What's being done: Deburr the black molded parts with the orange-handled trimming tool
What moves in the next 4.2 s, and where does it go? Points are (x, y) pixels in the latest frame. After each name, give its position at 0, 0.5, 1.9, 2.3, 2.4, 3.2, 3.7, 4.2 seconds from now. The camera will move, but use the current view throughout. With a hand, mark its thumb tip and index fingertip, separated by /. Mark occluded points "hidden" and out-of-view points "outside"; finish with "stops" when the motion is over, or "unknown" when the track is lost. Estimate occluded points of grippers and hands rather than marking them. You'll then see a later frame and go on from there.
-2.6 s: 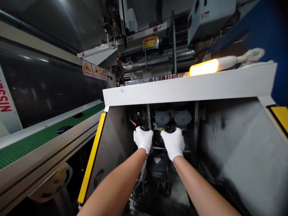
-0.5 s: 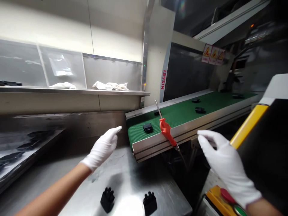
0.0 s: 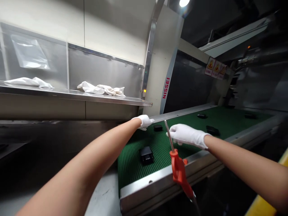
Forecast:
black molded part: (146, 155) (146, 155) outside hidden hidden hidden hidden hidden
black molded part: (158, 128) (157, 132) hidden hidden hidden outside outside outside
left hand: (155, 122)/(151, 125) (170, 126)/(162, 126) unknown
right hand: (168, 133)/(172, 139) (172, 142)/(170, 143) outside unknown

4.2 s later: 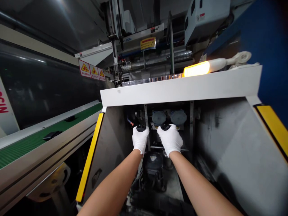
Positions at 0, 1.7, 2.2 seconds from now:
left hand: (147, 127)/(143, 127) (148, 134)/(143, 132) (147, 129)/(143, 129)

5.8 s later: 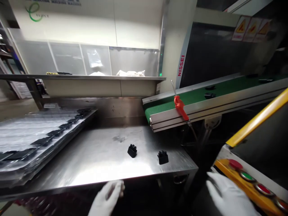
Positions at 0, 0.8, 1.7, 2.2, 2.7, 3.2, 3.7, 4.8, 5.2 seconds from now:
black molded part: (132, 151) (133, 147) outside outside outside outside outside outside outside
black molded part: (163, 157) (161, 154) (153, 205) outside outside outside outside outside outside
left hand: (123, 178)/(122, 180) (139, 150)/(135, 149) (140, 207)/(147, 213) (142, 214)/outside outside (138, 213)/outside (133, 213)/outside (132, 212)/(146, 215) outside
right hand: (209, 181)/(207, 174) (161, 159)/(163, 146) (158, 205)/(158, 209) outside outside outside outside outside outside

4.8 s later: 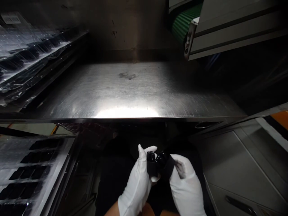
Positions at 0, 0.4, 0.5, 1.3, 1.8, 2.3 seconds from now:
black molded part: (152, 164) (152, 157) (152, 157) (155, 161) stops
black molded part: (165, 164) (172, 158) (172, 158) (174, 160) stops
left hand: (142, 146)/(156, 148) (164, 159)/(161, 155) (165, 161)/(161, 156) (164, 161)/(164, 153) (160, 160)/(157, 148) (159, 159)/(153, 148)
right hand: (166, 161)/(167, 156) (175, 156)/(179, 156) (176, 156)/(180, 155) (175, 157)/(179, 159) (177, 158)/(183, 157) (175, 158)/(182, 156)

